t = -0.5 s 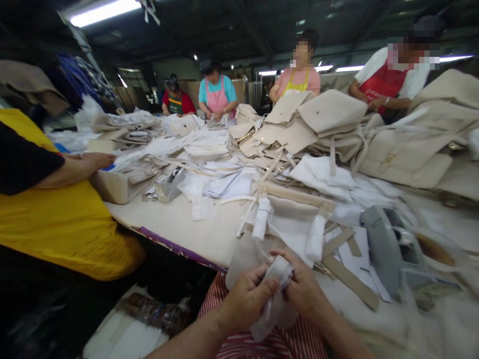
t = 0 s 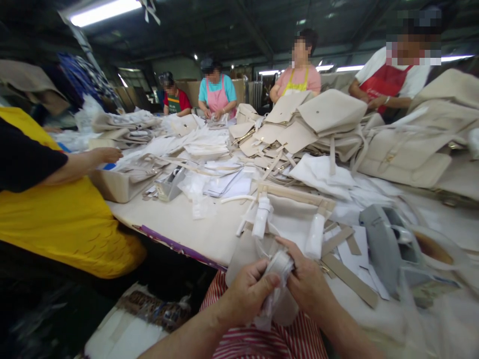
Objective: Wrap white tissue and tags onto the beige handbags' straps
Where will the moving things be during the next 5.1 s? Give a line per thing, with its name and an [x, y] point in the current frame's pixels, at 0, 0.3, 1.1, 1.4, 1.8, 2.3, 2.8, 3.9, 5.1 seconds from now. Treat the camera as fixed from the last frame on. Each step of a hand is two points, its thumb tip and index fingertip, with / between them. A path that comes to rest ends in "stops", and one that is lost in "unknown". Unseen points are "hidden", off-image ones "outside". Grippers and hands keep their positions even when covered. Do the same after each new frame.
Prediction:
beige handbag with tissue-wrapped straps: [277, 247] [278, 247] [283, 252] [289, 252] [302, 252] [303, 249] [290, 252] [282, 248] [287, 249]
left hand: [280, 275]/[283, 282] [285, 293]/[288, 288] [301, 261]/[299, 261] [312, 249]/[312, 261] [319, 233]/[313, 239] [322, 221]/[316, 226] [310, 222]/[309, 235] [303, 226]/[297, 232] [298, 220]/[296, 225]
right hand: [287, 270]/[274, 247] [286, 275]/[276, 266] [304, 250]/[291, 239] [308, 248]/[292, 237] [309, 227]/[298, 230] [313, 221]/[304, 220] [306, 227]/[298, 222] [291, 225]/[293, 225] [305, 237]/[301, 238]

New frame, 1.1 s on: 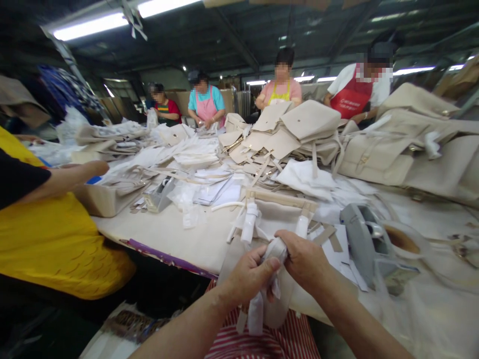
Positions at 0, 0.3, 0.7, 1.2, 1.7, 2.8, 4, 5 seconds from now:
beige handbag with tissue-wrapped straps: [268, 254] [273, 255] [286, 253] [287, 251] [277, 255] [271, 251] [274, 252] [275, 250]
left hand: [281, 261]/[282, 262] [291, 250]/[293, 261] [298, 235]/[295, 241] [302, 223]/[298, 228] [294, 225]/[294, 237] [288, 229]/[283, 235] [283, 223]/[282, 228] [286, 224]/[284, 231]
right hand: [287, 252]/[276, 242] [291, 249]/[278, 240] [292, 229]/[283, 233] [297, 223]/[289, 223] [291, 229]/[285, 225] [279, 229]/[281, 229] [290, 239]/[288, 241] [307, 239]/[307, 245]

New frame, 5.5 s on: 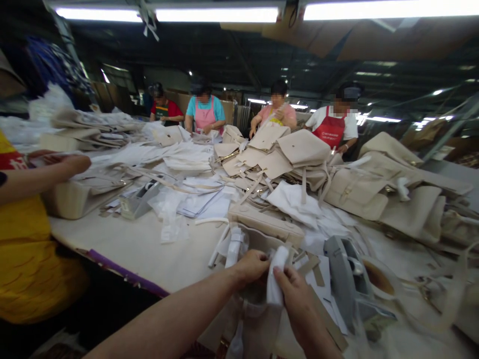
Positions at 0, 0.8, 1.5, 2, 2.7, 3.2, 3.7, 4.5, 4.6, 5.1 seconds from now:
brown cardboard strip: hidden hidden [307, 269] [307, 269] [310, 279] [317, 272] [308, 276] stops
left hand: [279, 266]/[274, 271] [277, 267]/[274, 271] [277, 270]/[280, 273] [275, 266]/[273, 272] [271, 274]/[269, 280] stops
right hand: [277, 266]/[272, 266] [267, 274]/[265, 281] [269, 272]/[267, 281] [310, 267]/[312, 280] [312, 268]/[307, 266] [320, 263]/[317, 271] [330, 295]/[329, 289] [315, 302]/[312, 306] [315, 300]/[312, 306] [314, 306]/[313, 307]

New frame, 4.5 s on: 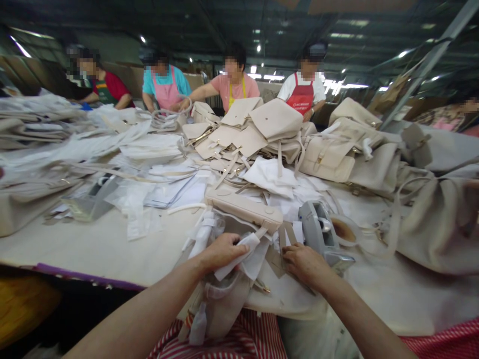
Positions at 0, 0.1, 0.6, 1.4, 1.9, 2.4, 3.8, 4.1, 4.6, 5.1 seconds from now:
right hand: [289, 263]/[287, 267] [288, 262]/[287, 267] [289, 267]/[288, 267] [286, 267]/[288, 271] [286, 262]/[285, 270] [291, 254]/[289, 254] [284, 234]/[281, 234] [282, 227]/[285, 236] [294, 232]/[285, 237] [277, 278]/[280, 293]

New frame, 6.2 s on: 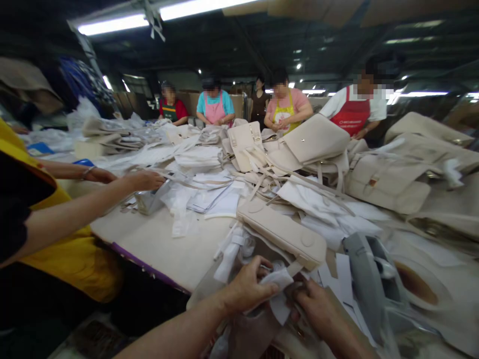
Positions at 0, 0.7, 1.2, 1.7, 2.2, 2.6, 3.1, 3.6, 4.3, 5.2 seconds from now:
short brown cardboard strip: [297, 305] [299, 317] [296, 309] hidden hidden hidden hidden hidden hidden hidden
left hand: [275, 288]/[272, 270] [273, 290]/[270, 272] [272, 291]/[271, 274] [275, 298]/[270, 272] [277, 297]/[269, 275] [277, 295]/[274, 281] [276, 294]/[278, 281] [276, 291]/[278, 283] [276, 288]/[278, 279] [280, 287]/[279, 284]
right hand: [294, 291]/[287, 287] [283, 287]/[280, 291] [283, 271]/[281, 289] [285, 294]/[280, 296] [289, 286]/[285, 294] [286, 287]/[284, 293] [287, 284]/[281, 281] [291, 295]/[284, 280] [277, 283]/[276, 291] [281, 274]/[275, 274]

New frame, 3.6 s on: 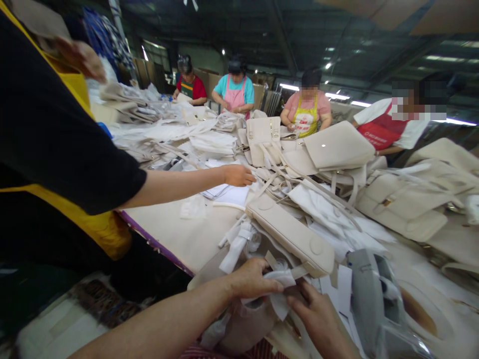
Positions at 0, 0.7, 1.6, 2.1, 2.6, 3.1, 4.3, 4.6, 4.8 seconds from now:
left hand: [282, 289]/[283, 282] [280, 286]/[282, 278] [287, 286]/[283, 283] [288, 280]/[284, 282] [294, 278]/[288, 280] [288, 280]/[287, 278] stops
right hand: [294, 296]/[288, 280] [284, 282]/[281, 289] [288, 275]/[281, 273] [295, 289]/[280, 276] [301, 298]/[287, 278] [433, 324]/[424, 334] outside outside outside

